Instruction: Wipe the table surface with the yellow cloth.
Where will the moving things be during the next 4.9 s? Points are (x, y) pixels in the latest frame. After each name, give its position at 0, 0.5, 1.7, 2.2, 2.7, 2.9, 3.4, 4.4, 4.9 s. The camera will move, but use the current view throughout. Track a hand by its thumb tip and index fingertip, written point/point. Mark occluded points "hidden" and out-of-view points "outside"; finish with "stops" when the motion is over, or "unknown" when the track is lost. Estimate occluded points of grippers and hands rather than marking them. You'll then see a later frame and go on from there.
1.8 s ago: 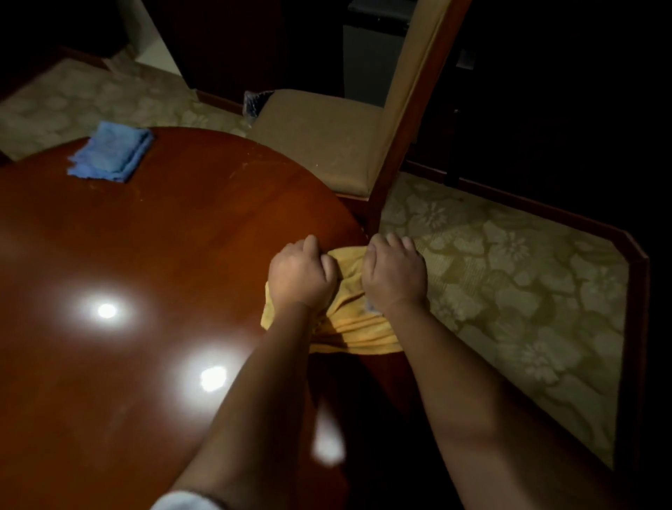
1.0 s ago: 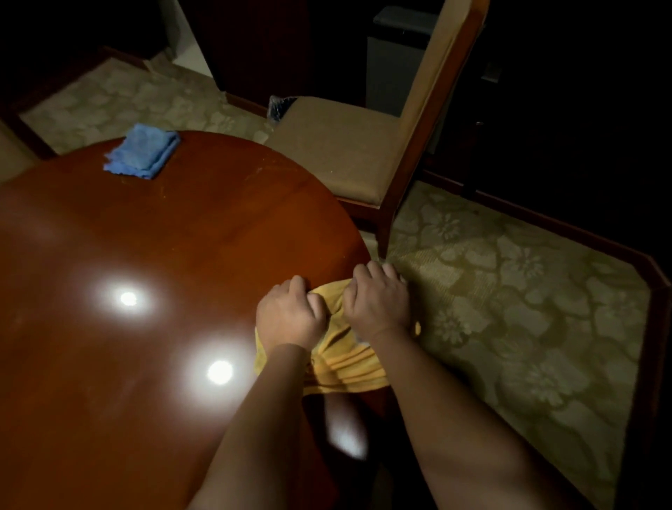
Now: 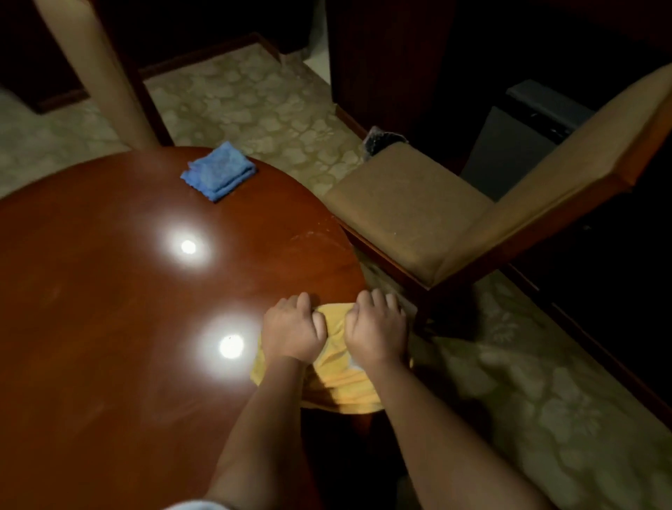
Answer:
yellow cloth: (332, 358) (334, 333) (308, 247) (336, 311) (292, 248) (281, 234) (260, 232) (268, 288) (320, 403)
left hand: (315, 314)/(308, 317) (303, 297)/(300, 306) (274, 222)/(271, 234) (299, 283)/(296, 295) (256, 230)/(257, 241) (245, 222)/(247, 232) (220, 234)/(223, 244) (225, 296)/(228, 307) (271, 426)/(274, 435)
right hand: (356, 306)/(361, 316) (340, 278)/(346, 285) (304, 202)/(313, 211) (329, 257)/(338, 264) (282, 203)/(290, 209) (267, 193)/(276, 198) (220, 207)/(226, 206) (225, 260)/(234, 260) (266, 373)/(274, 370)

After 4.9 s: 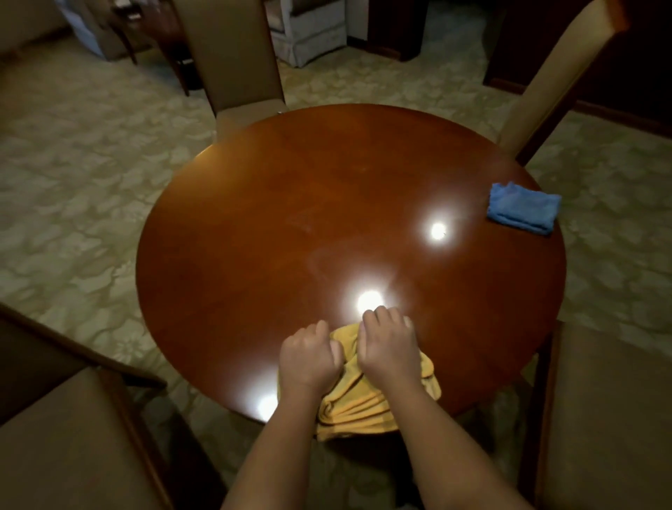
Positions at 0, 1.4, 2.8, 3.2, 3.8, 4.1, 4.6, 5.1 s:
yellow cloth: (355, 382) (340, 263) (323, 293) (309, 243) (304, 197) (301, 218) (322, 301) (335, 272)
left hand: (327, 344)/(322, 350) (317, 235)/(313, 246) (292, 267)/(293, 277) (293, 211)/(289, 220) (299, 164)/(295, 171) (286, 192)/(283, 198) (311, 265)/(307, 272) (323, 236)/(320, 243)
right hand: (363, 324)/(367, 331) (346, 223)/(352, 232) (322, 244)/(329, 251) (324, 208)/(326, 217) (325, 168)/(328, 180) (317, 185)/(322, 194) (348, 263)/(352, 274) (360, 234)/(363, 245)

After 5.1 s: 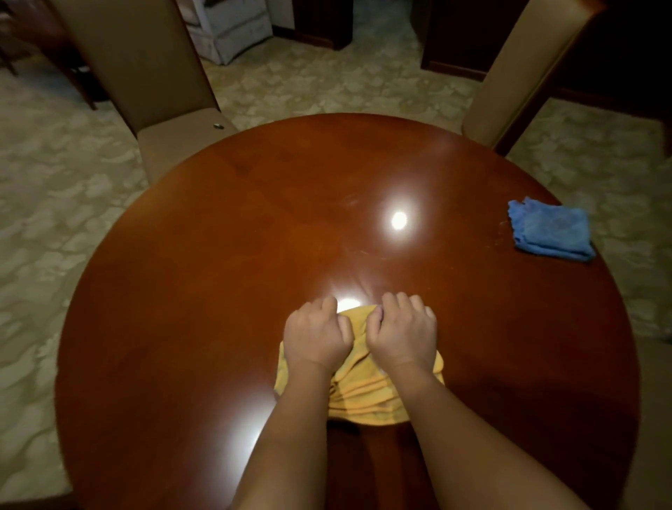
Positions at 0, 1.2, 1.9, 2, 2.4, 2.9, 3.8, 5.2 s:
yellow cloth: (359, 366) (399, 334) (449, 359) (450, 336) (445, 262) (448, 241) (447, 194) (409, 187)
left hand: (333, 318)/(328, 326) (380, 289)/(372, 297) (428, 308)/(420, 317) (427, 288)/(420, 298) (436, 216)/(424, 225) (443, 197)/(435, 204) (427, 164)/(422, 175) (388, 181)/(379, 186)
right hand: (382, 307)/(386, 318) (424, 287)/(427, 299) (477, 306)/(478, 317) (476, 285)/(477, 296) (474, 223)/(474, 236) (479, 204)/(478, 219) (453, 149)/(452, 162) (387, 159)/(382, 149)

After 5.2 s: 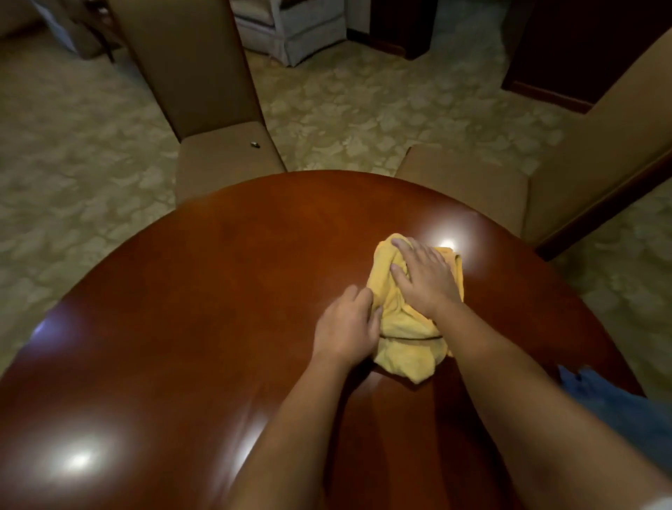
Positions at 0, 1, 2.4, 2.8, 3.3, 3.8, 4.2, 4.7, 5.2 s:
yellow cloth: (412, 308) (270, 329) (229, 328) (229, 365) (254, 457) (280, 360) (347, 291) (359, 363) outside
left hand: (380, 302)/(368, 306) (213, 338)/(212, 345) (197, 309)/(197, 288) (199, 362)/(206, 371) (222, 463)/(221, 476) (254, 354)/(254, 359) (330, 280)/(322, 284) (349, 348)/(342, 327) outside/(259, 488)
right hand: (392, 261)/(394, 239) (235, 292)/(278, 260) (220, 297)/(218, 283) (226, 339)/(228, 319) (260, 452)/(265, 421) (287, 336)/(287, 327) (353, 267)/(351, 261) (374, 352)/(382, 344) outside/(305, 478)

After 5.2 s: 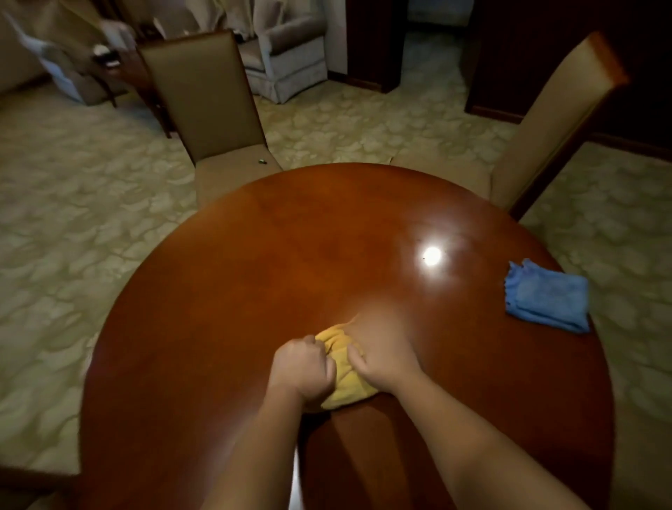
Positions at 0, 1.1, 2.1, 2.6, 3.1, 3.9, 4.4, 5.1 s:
yellow cloth: (340, 366) (405, 337) (456, 224) (433, 215) (377, 207) (348, 218) (325, 232) (304, 257)
left hand: (330, 349)/(318, 347) (395, 327)/(384, 334) (450, 204)/(440, 205) (422, 202)/(411, 212) (360, 195)/(355, 204) (305, 231)/(311, 236) (280, 231)/(274, 229) (285, 251)/(278, 243)
right hand: (350, 347)/(348, 337) (416, 316)/(409, 308) (468, 210)/(466, 213) (440, 195)/(441, 198) (375, 184)/(379, 176) (336, 201)/(340, 182) (316, 216)/(313, 206) (304, 246)/(297, 230)

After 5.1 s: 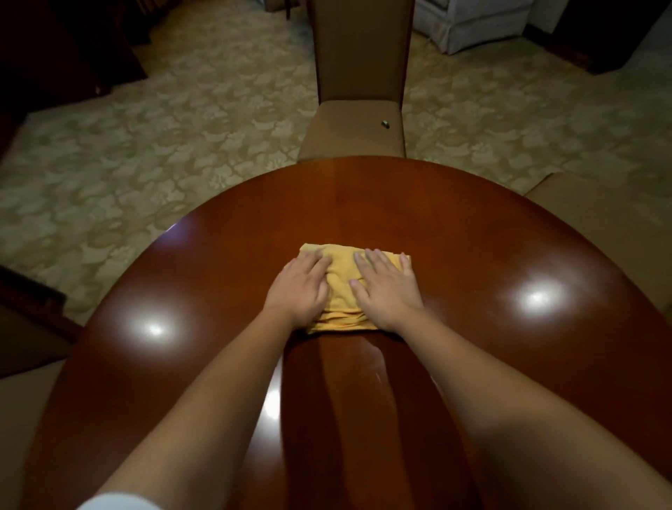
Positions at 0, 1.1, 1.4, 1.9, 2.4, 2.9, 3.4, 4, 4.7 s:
yellow cloth: (348, 288) outside outside outside outside outside outside outside outside
left hand: (326, 274)/(329, 254) outside outside outside outside outside outside outside outside
right hand: (352, 276)/(357, 249) outside outside outside outside outside outside outside outside

